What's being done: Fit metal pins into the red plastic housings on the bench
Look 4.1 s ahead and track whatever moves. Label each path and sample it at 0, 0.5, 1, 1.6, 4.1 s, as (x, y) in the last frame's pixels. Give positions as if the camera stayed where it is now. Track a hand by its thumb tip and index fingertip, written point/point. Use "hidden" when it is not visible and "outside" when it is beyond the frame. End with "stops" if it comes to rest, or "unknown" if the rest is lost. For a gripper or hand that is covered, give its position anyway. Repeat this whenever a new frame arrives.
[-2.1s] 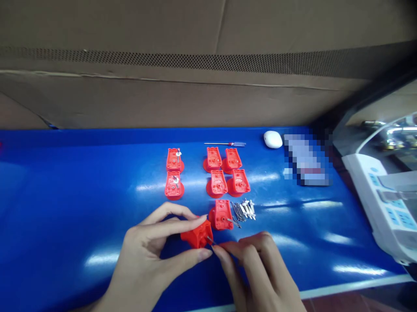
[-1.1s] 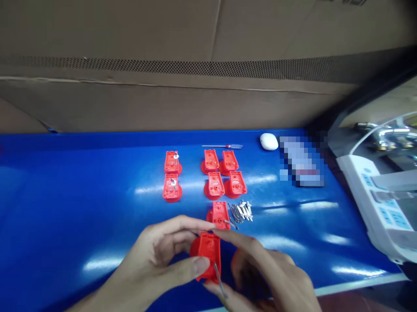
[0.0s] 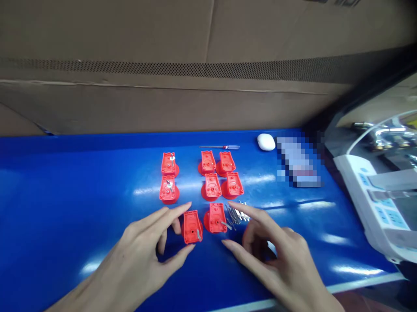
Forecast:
red plastic housing: (192, 227) (192, 217) stops
metal pin: (199, 235) (198, 224) stops
left hand: (189, 239)/(192, 206) (187, 228)/(190, 199) (186, 230)/(188, 198) (187, 233)/(185, 200) (172, 265)/(178, 264)
right hand: (231, 245)/(231, 207) (223, 231)/(218, 203) (232, 235)/(228, 202) (253, 222)/(247, 203) unknown

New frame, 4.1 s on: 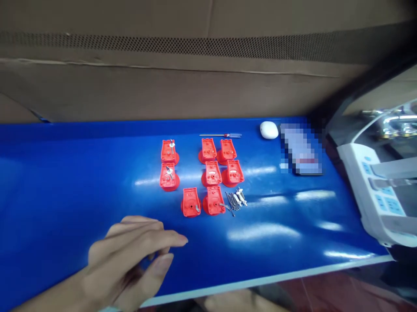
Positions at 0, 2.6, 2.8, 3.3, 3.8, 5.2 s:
small white plastic piece: hidden (225, 265) (222, 259) (237, 232) (230, 208) (226, 210)
left hand: (171, 246)/(177, 246) (220, 263)/(221, 273) (214, 251)/(216, 265) (223, 237)/(223, 242) (221, 217)/(222, 203) (217, 231)/(220, 219)

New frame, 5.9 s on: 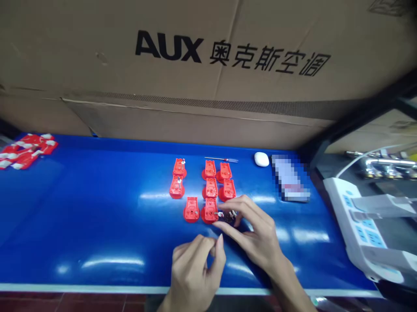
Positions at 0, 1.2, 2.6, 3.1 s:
left hand: (215, 240)/(220, 256) (179, 266)/(188, 280) (183, 223)/(178, 208) (181, 222)/(178, 209)
right hand: (218, 225)/(219, 211) (255, 206)/(251, 197) (239, 219)/(238, 219) (253, 225)/(255, 224)

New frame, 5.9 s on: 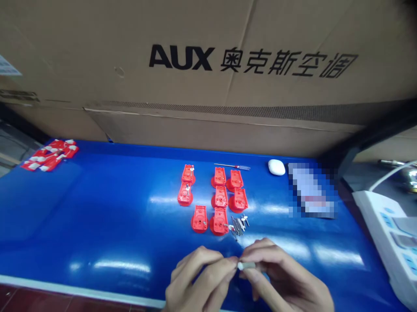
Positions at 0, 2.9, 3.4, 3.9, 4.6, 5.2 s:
small white plastic piece: (241, 266) (247, 243) (244, 241) (241, 240) (209, 225) (208, 226)
left hand: (220, 267)/(234, 265) (71, 151)/(54, 166) unknown

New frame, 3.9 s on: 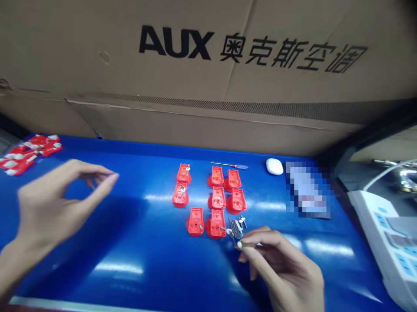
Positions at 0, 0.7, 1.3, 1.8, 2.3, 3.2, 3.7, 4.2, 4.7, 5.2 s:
small white plastic piece: (240, 245) (205, 231) (204, 231) (204, 235) (203, 233) stops
left hand: (112, 179)/(108, 173) (197, 229)/(208, 223) (198, 230)/(211, 226) (199, 235)/(211, 232) (201, 232)/(210, 230) (199, 236)/(201, 224) (194, 233)/(199, 225) (195, 238)/(193, 230) (212, 265)/(233, 242) (209, 255)/(230, 234)
right hand: (246, 244)/(244, 246) (218, 236)/(212, 229) (215, 232)/(209, 224) (215, 234)/(209, 227) (213, 233)/(208, 227) (233, 245)/(233, 225) (243, 241)/(241, 225) (237, 247)/(239, 243) (243, 262)/(240, 256) (246, 266)/(241, 261)

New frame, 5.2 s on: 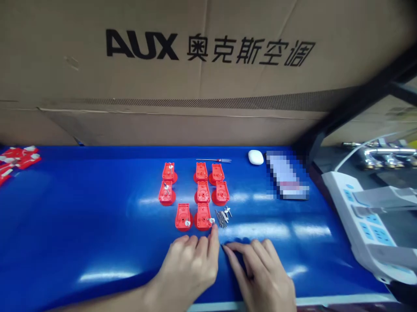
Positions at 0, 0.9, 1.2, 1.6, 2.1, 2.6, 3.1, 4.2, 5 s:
red plastic housing: (184, 217) (184, 217) (184, 217) (184, 217) (184, 217) (183, 218) (185, 221) (178, 227) (168, 233)
red plastic housing: (203, 217) (203, 217) (203, 217) (203, 217) (202, 217) (203, 218) (204, 218) (200, 220) (184, 192)
small white plastic piece: (212, 221) (212, 221) (212, 221) (212, 221) (213, 222) (214, 224) (215, 225) (208, 227) (189, 192)
small white plastic piece: (188, 224) (188, 224) (188, 224) (188, 224) (188, 224) (187, 225) (187, 225) (182, 238) (172, 246)
left hand: (198, 249)/(216, 226) (184, 272)/(197, 253) unknown
right hand: (232, 253)/(228, 250) (228, 263)/(226, 259) (221, 259)/(211, 252) (217, 249)/(210, 244) (223, 230)/(207, 220) (213, 227)/(205, 219) (212, 234)/(205, 220) (217, 242)/(201, 227) (190, 196)/(187, 201)

